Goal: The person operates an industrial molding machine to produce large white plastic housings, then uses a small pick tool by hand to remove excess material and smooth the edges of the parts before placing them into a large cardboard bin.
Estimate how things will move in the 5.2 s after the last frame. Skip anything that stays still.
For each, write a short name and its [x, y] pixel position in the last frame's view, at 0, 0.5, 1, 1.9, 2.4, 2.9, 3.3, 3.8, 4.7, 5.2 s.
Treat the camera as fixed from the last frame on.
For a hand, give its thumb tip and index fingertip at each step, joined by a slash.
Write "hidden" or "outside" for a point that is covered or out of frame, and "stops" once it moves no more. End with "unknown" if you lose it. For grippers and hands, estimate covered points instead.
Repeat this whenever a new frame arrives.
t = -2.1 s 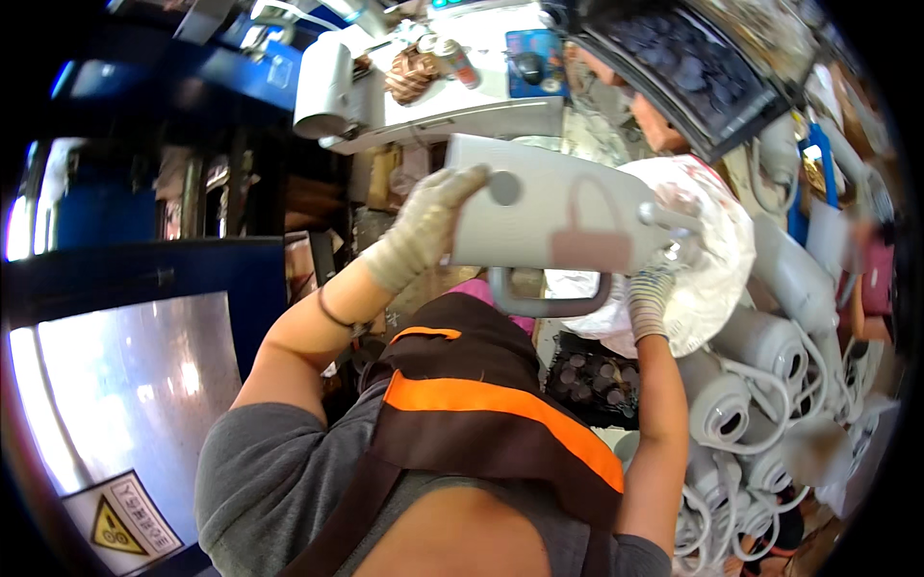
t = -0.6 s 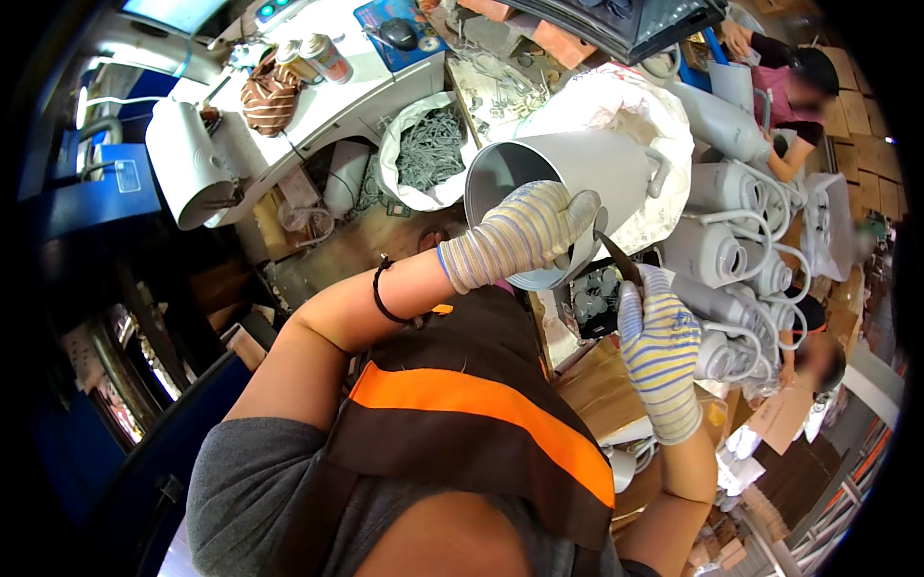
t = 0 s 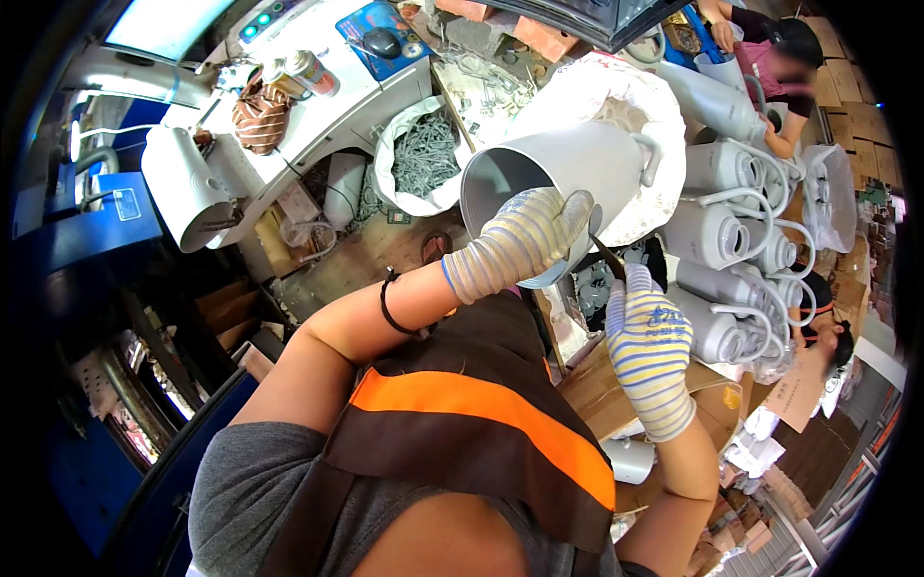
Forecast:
white plastic housing with handles: [556, 183] [560, 182] [561, 177] [659, 143] [700, 52] hidden hidden hidden hidden hidden
red-handled trimming knife: [616, 267] [621, 269] [613, 255] [652, 204] [666, 184] stops
blue sliding machine door with window: [176, 498] [176, 498] [176, 498] [176, 498] [176, 498] [176, 498] outside outside outside outside
white plastic housing without handles: hidden hidden hidden hidden hidden hidden hidden hidden [168, 547] [135, 523]
left hand: [569, 234]/[581, 205] [574, 235]/[586, 211] [582, 203]/[569, 230] [532, 144]/[531, 128] [278, 386]/[279, 394] [163, 575]/[150, 574] [145, 549]/[135, 533] outside outside outside
right hand: [620, 288]/[630, 274] [624, 292]/[635, 276] [626, 275]/[640, 276] [792, 184]/[782, 170] [713, 36]/[731, 35] [640, 37]/[649, 24] [471, 140]/[464, 121] [227, 424]/[225, 419] [120, 517]/[127, 521] [114, 498]/[102, 487]

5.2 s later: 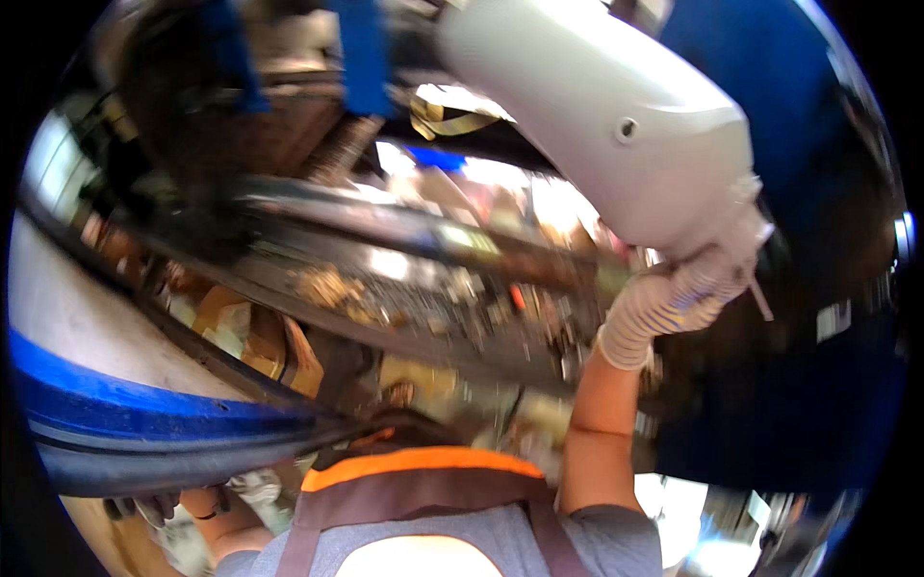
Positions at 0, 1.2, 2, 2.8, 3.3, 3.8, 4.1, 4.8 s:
white plastic housing without handles: [614, 123] outside outside outside outside outside outside outside
right hand: [700, 234]/[725, 217] outside outside outside outside outside outside outside

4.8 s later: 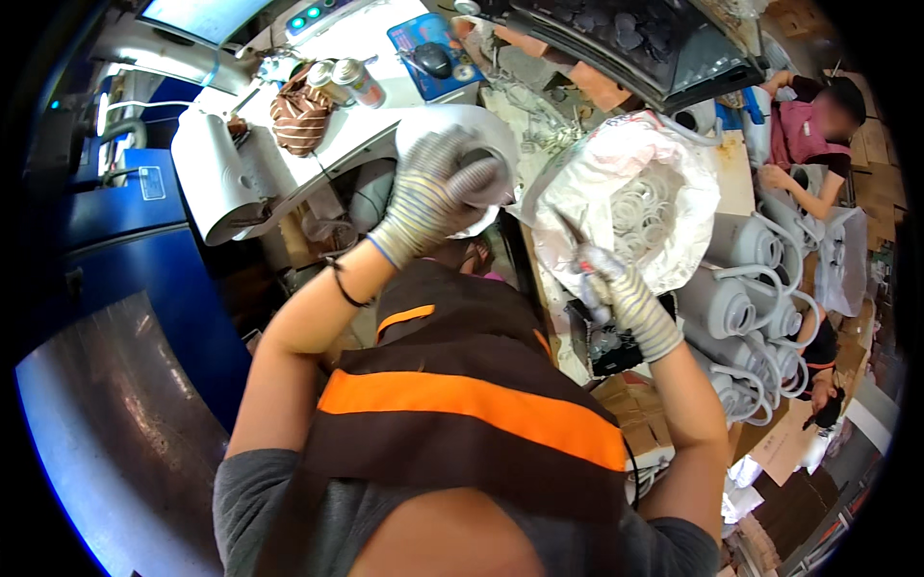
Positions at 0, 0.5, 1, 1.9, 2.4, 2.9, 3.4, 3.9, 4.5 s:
white plastic housing without handles: [455, 162] [592, 172] [631, 196] [610, 189] [610, 180] [412, 171] [341, 151] [423, 189] [429, 190]
red-handled cutting pliers: [580, 252] [626, 237] stops
white plastic ring: hidden [657, 204] [664, 215] [680, 201] [666, 186] [330, 135] [263, 31] hidden hidden
dark gray round disc: hidden hidden hidden hidden hidden [612, 22] [616, 34] [492, 263] [494, 269]
left hand: [484, 205]/[492, 170] [579, 233]/[566, 194] [621, 239]/[624, 233] [654, 247]/[653, 231] [650, 223]/[638, 196] [359, 149]/[336, 116] [252, 40]/[280, 23] [347, 56]/[359, 62] [369, 58]/[369, 64]
right hand: [596, 246]/[579, 269] [651, 206]/[656, 201] [688, 199]/[697, 187] [678, 215]/[686, 203] [689, 170]/[692, 154] [606, 30]/[610, 15] [620, 33]/[621, 28] [501, 263]/[493, 246] [501, 267]/[506, 270]

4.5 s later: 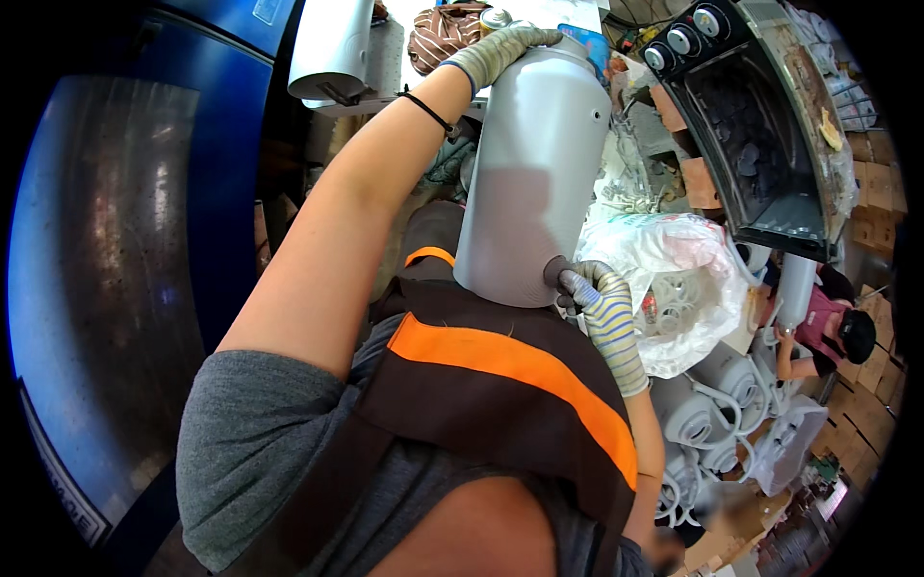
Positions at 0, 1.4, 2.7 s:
white plastic housing without handles: [534, 173] [542, 176] [530, 152]
left hand: [563, 38]/[553, 40] [575, 30]/[583, 40] [508, 7]/[509, 5]

